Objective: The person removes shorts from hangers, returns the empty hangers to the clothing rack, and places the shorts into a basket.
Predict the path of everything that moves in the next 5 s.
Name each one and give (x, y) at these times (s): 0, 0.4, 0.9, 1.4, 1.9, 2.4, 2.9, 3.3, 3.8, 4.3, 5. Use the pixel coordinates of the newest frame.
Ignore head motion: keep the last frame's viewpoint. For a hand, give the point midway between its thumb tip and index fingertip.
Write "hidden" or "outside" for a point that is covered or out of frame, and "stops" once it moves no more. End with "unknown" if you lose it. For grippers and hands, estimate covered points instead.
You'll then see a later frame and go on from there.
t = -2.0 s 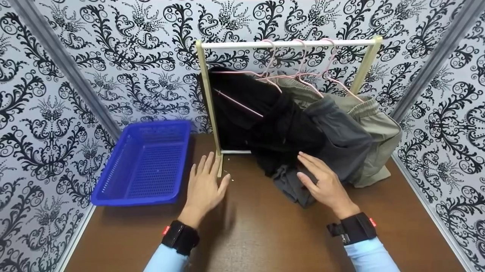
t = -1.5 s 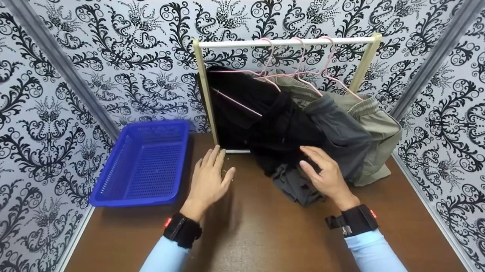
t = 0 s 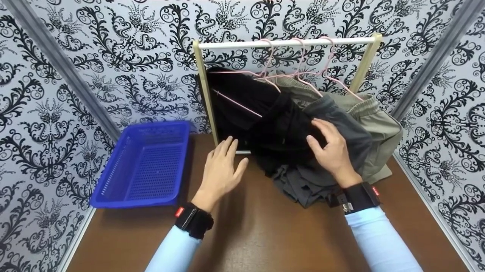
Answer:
black shorts: (269, 125) (269, 125) (269, 125) (268, 126) (267, 125) (268, 125) (271, 125) (273, 131) (274, 138) (276, 145) (277, 150)
pink wire hanger: (255, 85) (255, 85) (255, 85) (254, 86) (254, 86) (258, 83) (262, 83) (268, 90) (275, 100) (280, 111) (281, 123)
left hand: (243, 151) (245, 152) (248, 152) (247, 154) (245, 153) (243, 153) (244, 154) (243, 154) (239, 156) (232, 154) (226, 151)
right hand: (312, 130) (311, 131) (309, 129) (303, 127) (309, 130) (312, 126) (317, 128) (323, 136) (330, 147) (330, 155) (331, 165)

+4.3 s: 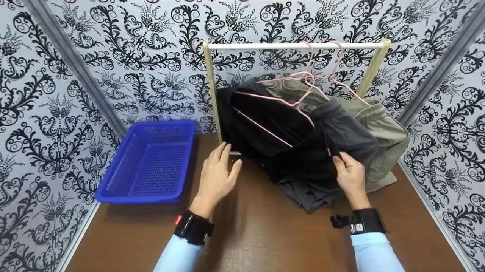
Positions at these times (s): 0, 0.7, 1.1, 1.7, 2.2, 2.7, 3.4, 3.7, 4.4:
black shorts: (280, 147) (281, 152) (281, 153) (280, 156) (278, 159) (271, 160) (266, 162) (265, 159) (261, 161)
pink wire hanger: (286, 113) (287, 125) (286, 128) (285, 133) (282, 138) (276, 141) stops
left hand: (236, 154) (231, 151) (232, 140) (228, 118) (224, 116) (217, 124) (210, 128) (210, 124) (208, 122)
right hand: (334, 159) (336, 168) (335, 171) (334, 174) (331, 180) (325, 180) (321, 176) (319, 169) (303, 163)

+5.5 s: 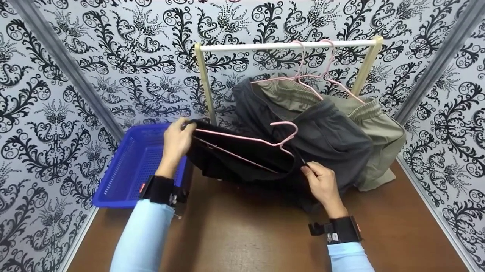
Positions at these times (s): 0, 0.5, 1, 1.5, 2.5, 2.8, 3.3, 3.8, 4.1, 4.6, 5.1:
black shorts: (250, 165) (249, 166) (249, 166) (249, 167) (252, 172) (254, 173) (257, 174) (257, 177) (256, 177) (257, 180) (259, 182)
pink wire hanger: (265, 150) (267, 150) (268, 149) (270, 148) (270, 147) (269, 146) (269, 143) (265, 143) (263, 143) (259, 146) (251, 152)
left hand: (194, 124) (192, 129) (192, 131) (194, 134) (199, 141) (202, 143) (209, 144) (210, 141) (215, 136) (238, 136) (260, 143)

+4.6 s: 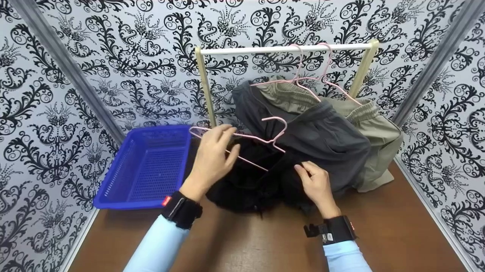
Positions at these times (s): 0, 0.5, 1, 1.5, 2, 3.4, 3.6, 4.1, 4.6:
pink wire hanger: (258, 147) (251, 153) (248, 154) (246, 155) (243, 153) (222, 152) (220, 152) (214, 149) (208, 149)
left hand: (238, 137) (259, 145) (266, 151) (265, 151) (262, 150) (237, 142) (235, 141) (226, 138) (219, 138)
right hand: (299, 172) (292, 172) (290, 172) (289, 173) (290, 172) (301, 174) (303, 173) (310, 176) (311, 181)

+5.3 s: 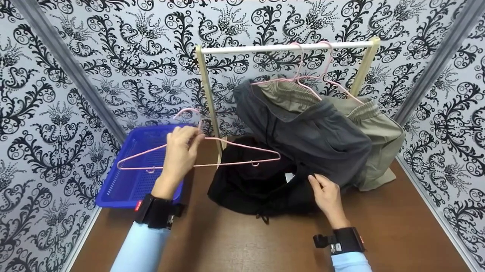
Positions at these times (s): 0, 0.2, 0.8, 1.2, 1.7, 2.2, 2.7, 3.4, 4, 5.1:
pink wire hanger: (199, 147) (199, 148) (209, 151) (224, 156) (241, 155) (249, 154) (261, 141) (281, 129) (285, 117) (265, 95)
left hand: (204, 138) (204, 138) (216, 142) (231, 145) (248, 147) (256, 145) (246, 141) (232, 144) (228, 146) (224, 150)
right hand: (311, 179) (312, 181) (315, 179) (309, 173) (300, 183) (299, 191) (308, 185) (323, 178) (323, 170) (312, 139)

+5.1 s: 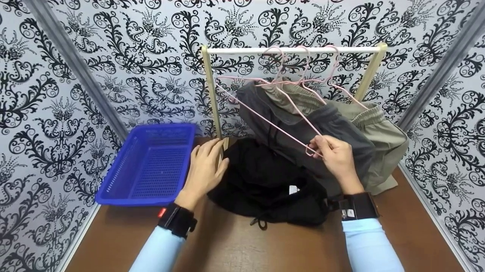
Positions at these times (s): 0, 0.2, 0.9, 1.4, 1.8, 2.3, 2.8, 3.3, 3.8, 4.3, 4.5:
left hand: (226, 151) (226, 151) (226, 154) (227, 155) (234, 160) (246, 169) (260, 182) (269, 190) (277, 195) (275, 195) (272, 194)
right hand: (316, 143) (314, 139) (308, 135) (307, 136) (314, 137) (319, 152) (312, 168) (307, 178) (304, 185) (300, 189) (299, 190)

